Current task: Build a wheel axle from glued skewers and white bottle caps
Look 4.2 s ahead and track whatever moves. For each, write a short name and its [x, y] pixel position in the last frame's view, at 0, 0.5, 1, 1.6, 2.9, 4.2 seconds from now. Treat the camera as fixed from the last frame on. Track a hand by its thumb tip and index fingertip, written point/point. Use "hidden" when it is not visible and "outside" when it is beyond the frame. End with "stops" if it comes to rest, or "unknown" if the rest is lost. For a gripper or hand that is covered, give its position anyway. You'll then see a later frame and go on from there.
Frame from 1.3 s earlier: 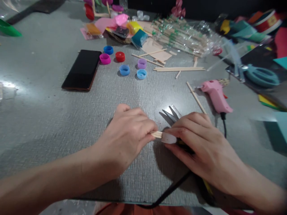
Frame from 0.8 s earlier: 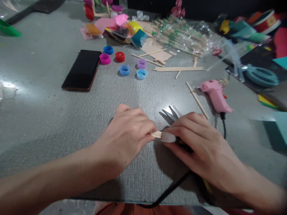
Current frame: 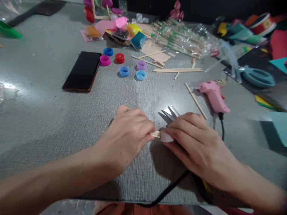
wooden skewer axle with white bottle caps: [153, 134] [148, 129] [151, 131] [154, 135] [153, 132] [152, 132]
left hand: [156, 133]/[152, 137] [134, 130]/[134, 111] [137, 131]/[134, 129] [139, 135]/[134, 137] [136, 132]/[132, 134] [132, 136]/[131, 124]
right hand: [167, 139]/[164, 138] [168, 137]/[167, 137] [162, 142]/[162, 129] [160, 136]/[159, 137] [176, 136]/[174, 132] [175, 139]/[175, 131]

